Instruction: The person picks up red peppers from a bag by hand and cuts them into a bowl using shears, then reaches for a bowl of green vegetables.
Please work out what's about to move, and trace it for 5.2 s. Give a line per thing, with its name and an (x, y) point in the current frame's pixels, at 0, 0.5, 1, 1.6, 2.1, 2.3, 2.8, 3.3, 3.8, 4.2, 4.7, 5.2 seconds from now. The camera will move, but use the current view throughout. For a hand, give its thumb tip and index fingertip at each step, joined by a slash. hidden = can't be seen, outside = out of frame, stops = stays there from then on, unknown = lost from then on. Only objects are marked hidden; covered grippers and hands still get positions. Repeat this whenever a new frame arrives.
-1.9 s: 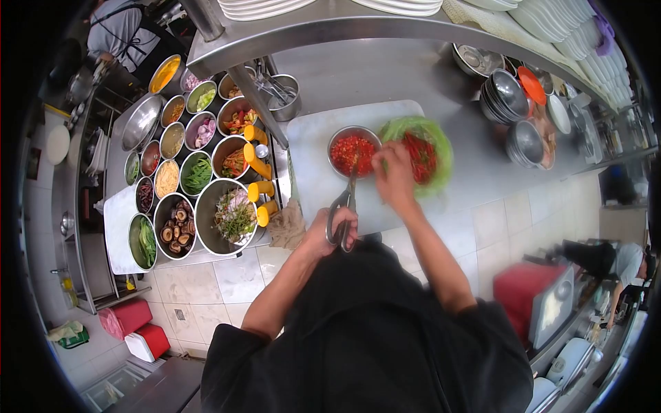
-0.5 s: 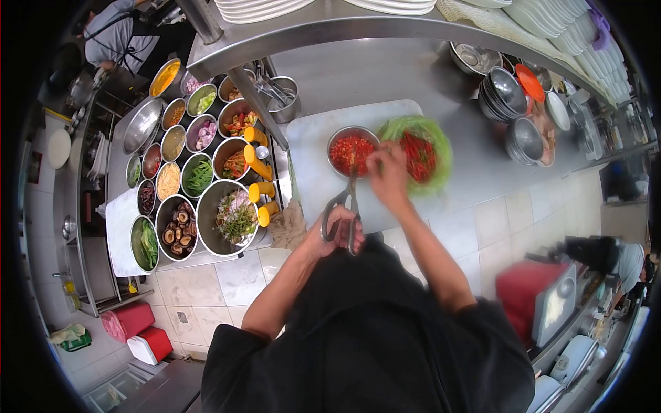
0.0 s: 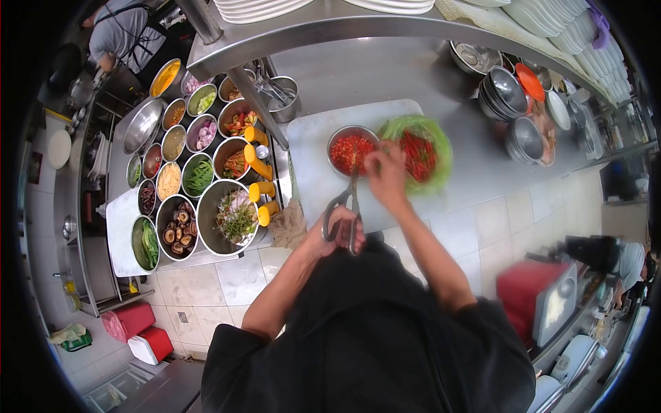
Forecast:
kitchen shears with dark handles: (351, 194) (351, 194) (351, 194) (344, 201) (340, 204) (343, 197) stops
small bunch of red chili peppers: (365, 161) (363, 161) (363, 161) (333, 144) hidden hidden hidden hidden hidden hidden hidden hidden
small bunch of red chili peppers: hidden hidden hidden hidden hidden hidden hidden hidden hidden (420, 157) (415, 156) (367, 162)
right hand: (371, 164)/(371, 160) (368, 165)/(368, 161) (368, 164)/(368, 160) (335, 143)/(339, 142) (295, 154)/(294, 139) (415, 139)/(412, 137) (413, 155)/(419, 148) (425, 146)/(429, 144) (417, 171)/(422, 156) (429, 166)/(423, 156) (420, 159)/(423, 158) (377, 165)/(381, 162)

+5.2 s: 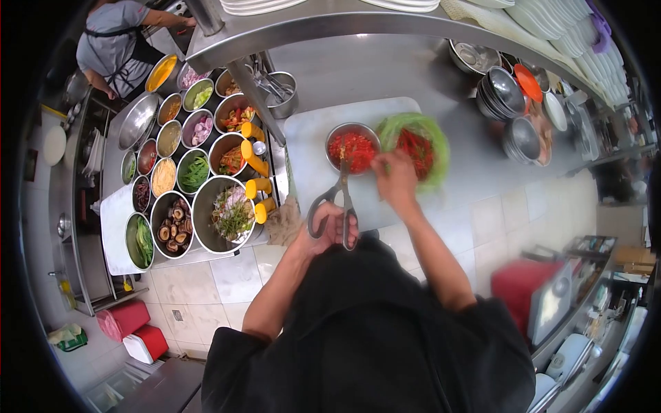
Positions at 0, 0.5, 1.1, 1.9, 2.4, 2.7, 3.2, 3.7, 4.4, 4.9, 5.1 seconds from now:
left hand: (338, 208)/(354, 221) (340, 206)/(349, 220) (341, 206)/(355, 222) (344, 207)/(351, 222) (350, 209)/(351, 221) stops

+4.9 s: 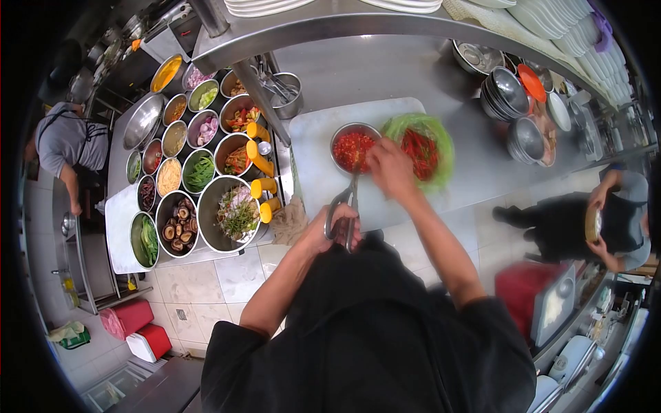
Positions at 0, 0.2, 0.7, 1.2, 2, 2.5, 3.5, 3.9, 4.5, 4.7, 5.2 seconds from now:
kitchen shears with dark handles: (351, 192) (353, 193) (346, 196) (344, 187) (333, 190) (332, 191) (350, 186) stops
small bunch of red chili peppers: (365, 156) (365, 157) (335, 143) (229, 166) hidden hidden hidden hidden hidden hidden hidden
small bunch of red chili peppers: hidden hidden hidden hidden hidden (431, 158) (372, 159) (372, 156) (372, 154) stops
left hand: (353, 210)/(356, 224) (356, 211)/(359, 224) (351, 209)/(351, 221) (338, 203)/(342, 215) (330, 213)/(328, 224) (328, 210)/(327, 220) (349, 205)/(355, 218) stops
right hand: (373, 161)/(373, 158) (372, 161)/(372, 158) (338, 140)/(342, 139) (234, 188)/(234, 173) (430, 148)/(433, 146) (439, 163)/(439, 158) (388, 160)/(388, 154) (386, 158)/(384, 153) (383, 156)/(382, 151) (383, 155)/(382, 150) (378, 155)/(377, 150)

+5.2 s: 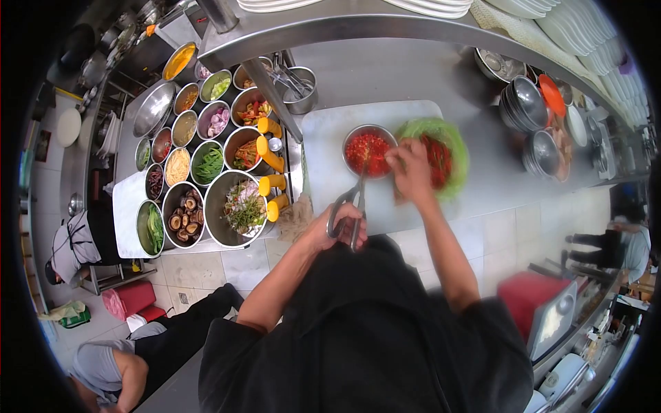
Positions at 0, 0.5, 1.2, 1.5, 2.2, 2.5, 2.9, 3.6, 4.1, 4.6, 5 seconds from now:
kitchen shears with dark handles: (359, 190) (361, 192) (359, 195) (361, 194) (358, 196) (355, 205) (357, 198) stops
small bunch of red chili peppers: (380, 157) (378, 159) (377, 159) (376, 160) (377, 160) (358, 145) (229, 168) hidden hidden hidden hidden
left hand: (361, 211)/(362, 224) (361, 211)/(363, 225) (362, 211)/(362, 223) (363, 214)/(363, 224) (363, 215)/(360, 227) (361, 221)/(359, 231) (355, 226)/(354, 229) (358, 223)/(357, 231) (352, 222)/(353, 230) (356, 224)/(354, 233) (358, 222)/(356, 231)
right hand: (391, 160)/(390, 155) (387, 161)/(388, 156) (386, 160)/(386, 156) (384, 161)/(385, 157) (386, 160)/(388, 157) (356, 147)/(361, 144) (238, 192)/(234, 174) (439, 160)/(450, 158) (444, 160)/(452, 159) (444, 159)/(452, 156) (445, 159)/(447, 154)

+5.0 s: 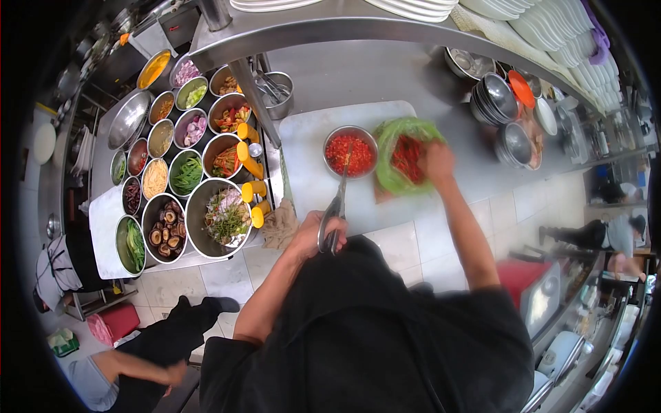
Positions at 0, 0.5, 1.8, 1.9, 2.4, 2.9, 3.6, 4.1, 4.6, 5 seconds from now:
small bunch of red chili peppers: hidden (413, 150) (408, 168) (407, 167) (411, 169) (379, 160) (368, 160) (366, 160) stops
left hand: (345, 222)/(343, 231) (342, 218)/(342, 227) (342, 213)/(340, 223) (342, 212)/(339, 223) (342, 212)/(340, 222) (337, 210)/(349, 224) (341, 208)/(348, 221) (340, 207)/(348, 223) (344, 207)/(347, 222) (344, 210)/(345, 222)
right hand: (422, 156)/(424, 150) (417, 149)/(423, 151) (412, 180)/(417, 180) (413, 177)/(417, 179) (422, 174)/(425, 174) (392, 172)/(396, 168) (387, 169)/(389, 166) (383, 168)/(385, 165) (380, 168)/(381, 163) (376, 167)/(377, 162)

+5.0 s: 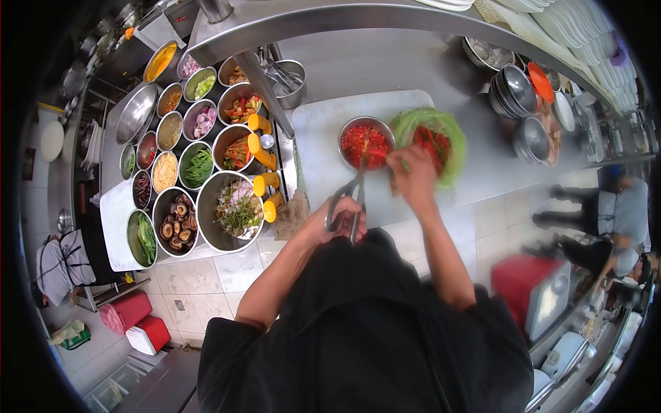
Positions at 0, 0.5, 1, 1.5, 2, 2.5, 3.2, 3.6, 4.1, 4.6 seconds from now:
kitchen shears with dark handles: (358, 183) (357, 185) (355, 187) (355, 189) (355, 190) (356, 190) (356, 190) (358, 194) (346, 209) (353, 191)
small bunch of red chili peppers: (379, 153) (378, 155) (377, 155) (376, 155) (375, 156) (375, 155) (375, 156) (374, 158) (297, 158) hidden
right hand: (393, 161)/(394, 156) (390, 160)/(391, 155) (388, 159)/(389, 154) (386, 158)/(387, 153) (384, 158)/(383, 153) (382, 158)/(383, 153) (382, 158)/(383, 153) (381, 160)/(381, 156) (295, 158)/(303, 155) (383, 135)/(384, 131)

